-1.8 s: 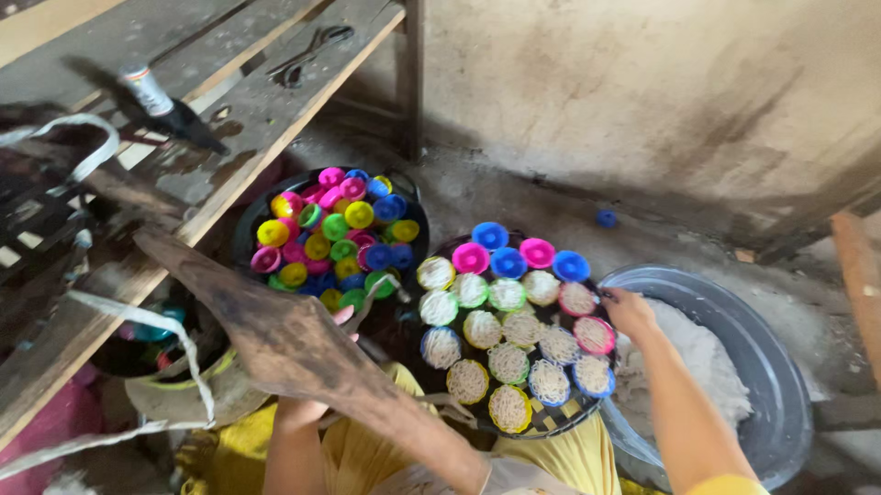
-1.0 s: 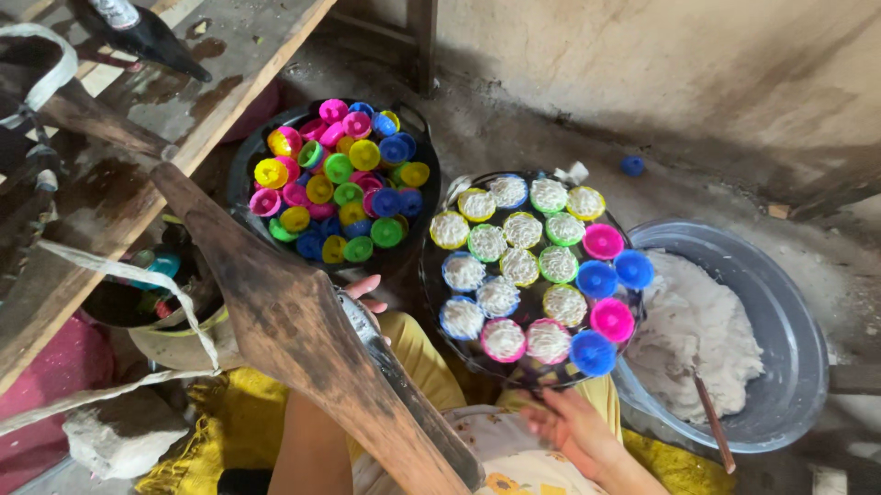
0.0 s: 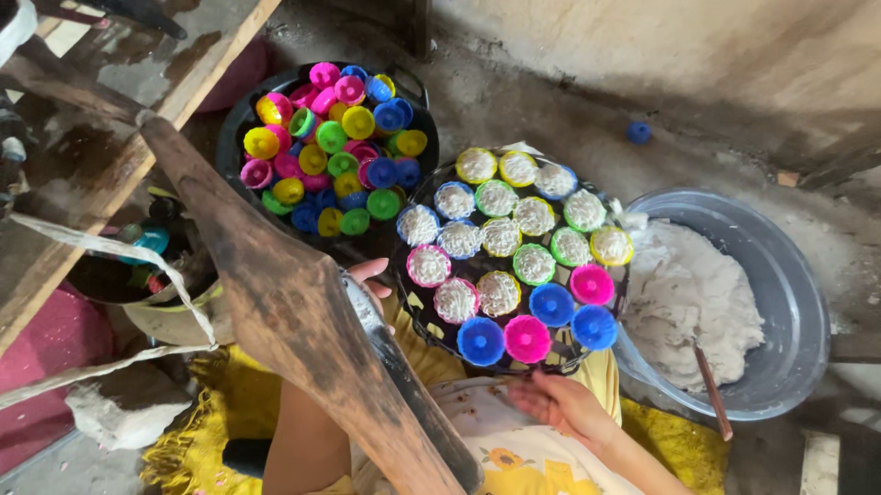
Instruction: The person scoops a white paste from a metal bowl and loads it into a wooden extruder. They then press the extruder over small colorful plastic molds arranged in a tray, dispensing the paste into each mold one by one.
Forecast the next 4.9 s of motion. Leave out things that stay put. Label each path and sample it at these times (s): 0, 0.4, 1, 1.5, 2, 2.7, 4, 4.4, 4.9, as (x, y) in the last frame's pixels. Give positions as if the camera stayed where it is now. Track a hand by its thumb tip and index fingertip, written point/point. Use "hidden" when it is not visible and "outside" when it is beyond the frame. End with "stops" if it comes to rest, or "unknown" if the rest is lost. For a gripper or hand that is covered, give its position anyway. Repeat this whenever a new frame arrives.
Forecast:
brown wooden extruder plunger: (289, 305) (291, 323) (292, 339) (300, 337) (301, 330) (303, 333) (305, 338) (309, 335) (321, 334)
dark wooden extruder barrel: (363, 305) (368, 323) (364, 337) (366, 336) hidden hidden hidden hidden hidden
left hand: (322, 292)/(379, 265) (308, 295)/(364, 275) (316, 299)/(356, 286) (319, 299)/(356, 286) (322, 296)/(358, 284) (302, 301)/(341, 288) (336, 306)/(357, 298) (322, 301)/(352, 294) (342, 305)/(366, 287)
right hand: (544, 379)/(528, 382) (548, 351)/(549, 342) (498, 319)/(483, 309) (491, 323)/(480, 310) (496, 303)/(497, 294) (488, 318)/(476, 306) (509, 301)/(501, 283) (494, 308)/(489, 267) (491, 307)/(501, 264)

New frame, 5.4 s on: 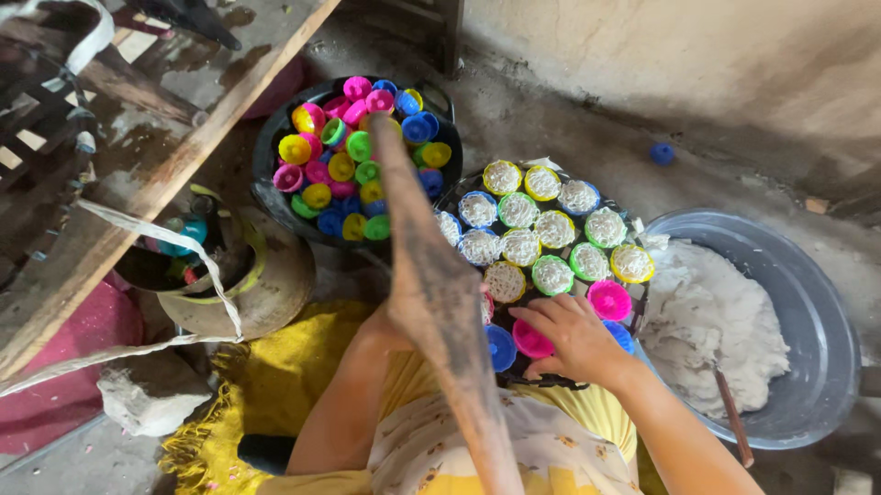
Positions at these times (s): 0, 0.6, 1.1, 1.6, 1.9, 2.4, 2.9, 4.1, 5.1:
round black woven tray: (537, 272) (537, 272) (537, 272) (528, 275) (523, 278) (541, 262) (530, 245) (534, 248) (542, 243)
brown wooden extruder plunger: (435, 292) (586, 250) (639, 235) (644, 235) (648, 231) (664, 212) (668, 208) (614, 214) (638, 198)
dark wooden extruder barrel: hidden (535, 265) (578, 249) (584, 247) (588, 244) (598, 222) (603, 223) (560, 225) (569, 237)
pink plastic mold: (533, 336) (517, 271) stops
left hand: (444, 337)/(457, 289) (544, 282)/(545, 255) (421, 281)/(383, 258) (404, 275)/(445, 255) (412, 271)/(452, 259) (438, 234)/(475, 232) (414, 187)/(423, 183) (488, 308)/(481, 282) (525, 143)/(550, 49)
right hand: (531, 378)/(516, 309) (653, 296)/(578, 285) (663, 314)/(602, 280) (666, 314)/(614, 265) (667, 310)/(612, 261) (677, 298)/(626, 247) (686, 283)/(644, 264) (644, 283)/(597, 251) (706, 231)/(611, 277)

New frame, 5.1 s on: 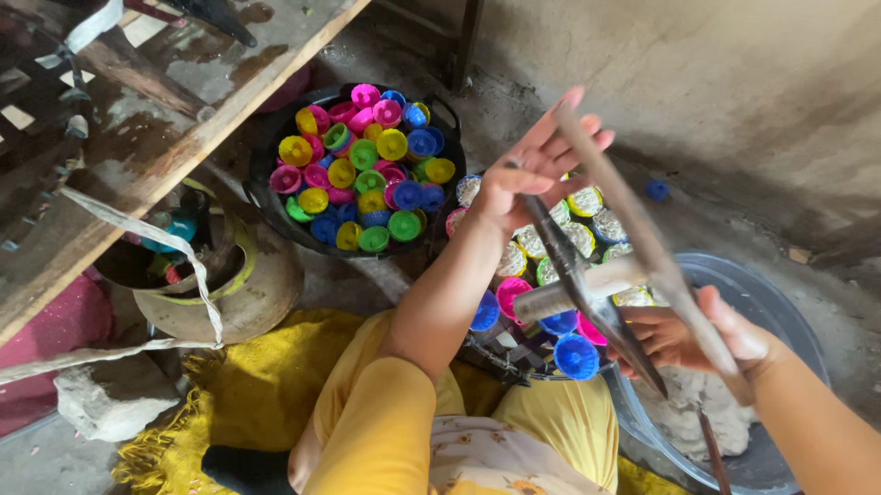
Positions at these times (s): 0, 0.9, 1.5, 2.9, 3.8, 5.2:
brown wooden extruder plunger: (650, 250) (581, 252) (567, 269) (547, 275) (511, 297) (582, 262)
dark wooden extruder barrel: (575, 282) (538, 270) (532, 280) (515, 294) (475, 306) (542, 258)
left hand: (542, 184)/(574, 91) (433, 134)/(491, 119) (428, 148)/(483, 142) (396, 149)/(459, 128) (366, 176)/(411, 187) (533, 304)/(561, 240)
right hand: (716, 291)/(611, 323) (628, 281)/(605, 304) (615, 305)/(598, 330) (605, 293)/(573, 333) (560, 310)/(558, 351) (624, 320)/(607, 341)

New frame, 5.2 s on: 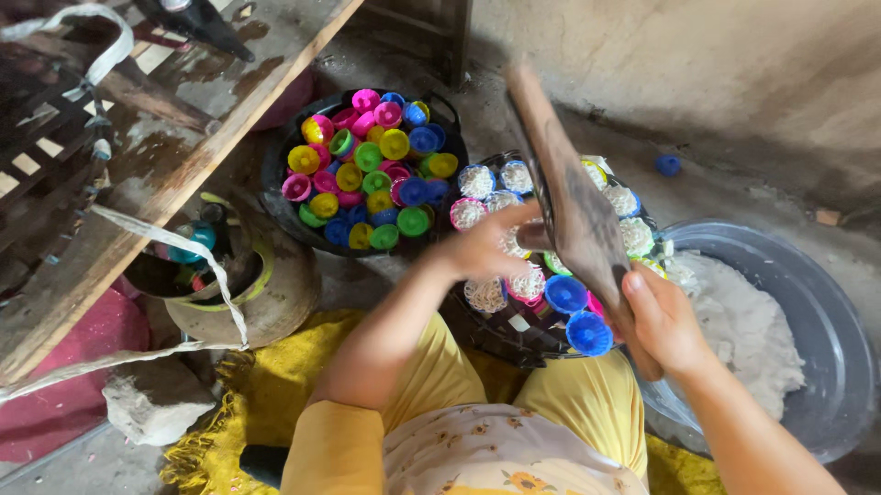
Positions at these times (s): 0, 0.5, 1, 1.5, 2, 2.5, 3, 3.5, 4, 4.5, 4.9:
brown wooden extruder plunger: (585, 227) (864, 258) outside (877, 332) (794, 366) (790, 382) (736, 381) (772, 378) (761, 360) (749, 373) (763, 361)
dark wooden extruder barrel: (545, 227) (741, 274) (706, 238) (738, 246) (717, 301) (747, 310) (800, 346) (843, 338) (806, 317) (809, 337) (805, 309)
wooden-handled spatula: (745, 413) (745, 413) (745, 413) (743, 402) (788, 400) (749, 409) outside outside outside outside outside
left hand: (536, 267)/(558, 203) (711, 284)/(705, 274) (728, 273)/(753, 241) (782, 246)/(800, 227) (739, 292)/(750, 288) (774, 344)/(772, 310) (799, 337)/(794, 309) (846, 330)/(839, 307) (818, 302)/(810, 280) (809, 324)/(797, 303) (804, 298)/(794, 277)
right hand: (631, 279)/(617, 303) (789, 274)/(838, 261) outside (739, 407)/(760, 411) (824, 406)/(813, 399) (781, 420)/(775, 415) outside outside outside outside outside

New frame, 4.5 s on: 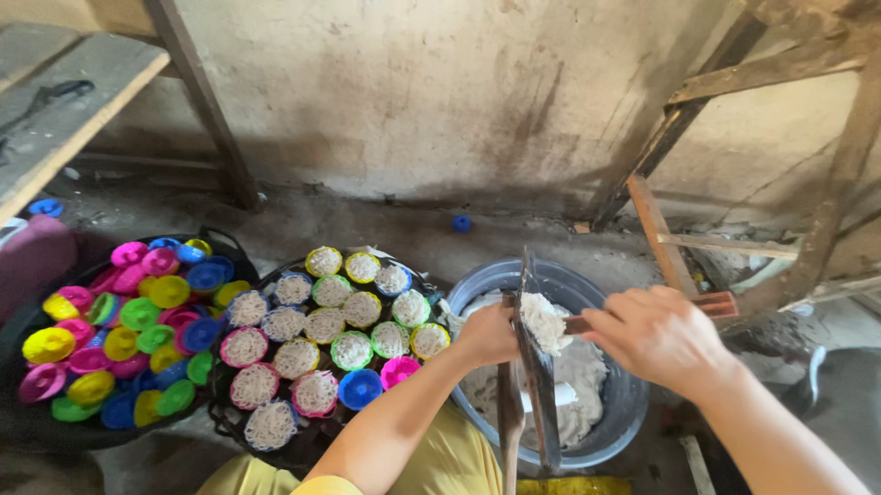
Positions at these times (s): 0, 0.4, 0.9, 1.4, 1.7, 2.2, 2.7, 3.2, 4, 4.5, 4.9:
brown wooden extruder plunger: (511, 401) (515, 386) (518, 393) (507, 376) (520, 377) (513, 375) (513, 370) (515, 378) (509, 377) (539, 338) (426, 332)
dark wooden extruder barrel: (537, 351) (525, 329) (540, 341) (493, 306) (515, 313) (504, 302) (495, 295) (447, 275) (470, 356) (437, 357) (380, 334)
wooden-handled spatula: (585, 323) (645, 304) (606, 319) (673, 303) (586, 345) (579, 352) (598, 362) hidden hidden (569, 433) (569, 433)
left hand: (530, 341)/(522, 324) (517, 321)/(512, 304) (537, 340)/(531, 322) (499, 310)/(499, 296) (517, 310)/(517, 297) (506, 303)/(501, 300) (496, 296)/(496, 296) (482, 291)/(492, 255) (449, 378)/(455, 357) (426, 378)/(421, 359) (390, 358)/(381, 341)
right hand: (588, 341)/(592, 318) (676, 316)/(700, 297) (610, 326)/(627, 310) (686, 314)/(706, 295) (592, 362)/(598, 350) (584, 360)/(599, 344) (602, 376)/(610, 358) (573, 380)/(557, 359) (526, 378)/(500, 349) (513, 369)/(553, 296) (393, 424)/(448, 293)

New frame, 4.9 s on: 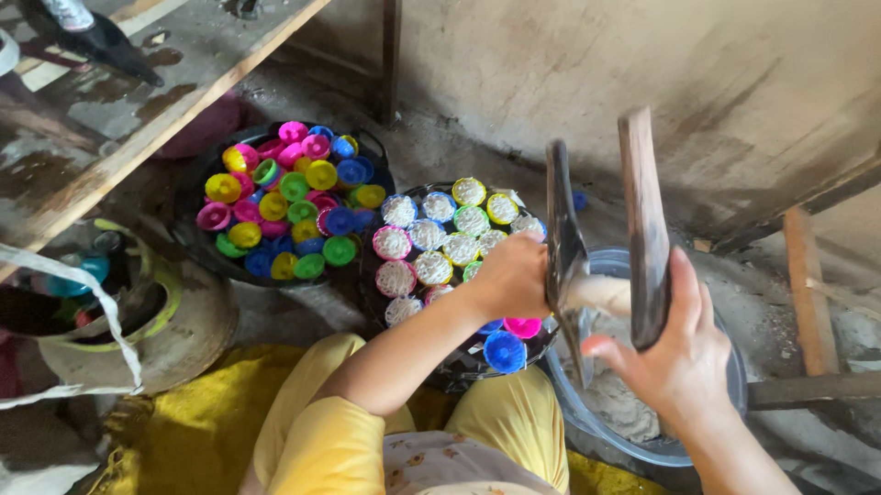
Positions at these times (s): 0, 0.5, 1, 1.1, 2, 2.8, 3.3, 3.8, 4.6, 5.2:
brown wooden extruder plunger: (650, 282) (379, 281) (211, 340) (211, 343) (253, 346) (265, 354) (288, 355) (301, 365) (317, 361) (327, 364)
dark wooden extruder barrel: (566, 272) (322, 282) (295, 350) (297, 353) (330, 370) (348, 380) (373, 402) (387, 413) (405, 425) hidden
left hand: (568, 296)/(565, 278) (385, 308)/(359, 261) (292, 319)/(281, 292) (291, 318)/(282, 294) (304, 316)/(304, 299) (310, 314)/(313, 302) (323, 315)/(327, 305) (329, 315)/(335, 308) (309, 316)/(337, 308) (317, 352)/(322, 320)
right hand: (583, 350)/(689, 255) (488, 338)/(496, 283) (458, 328)/(460, 309) (458, 330)/(464, 306) (491, 368)/(523, 308) (495, 374)/(518, 313) (540, 343)/(540, 309) (532, 344)/(530, 332) (515, 300)/(522, 271) (500, 296)/(514, 260)

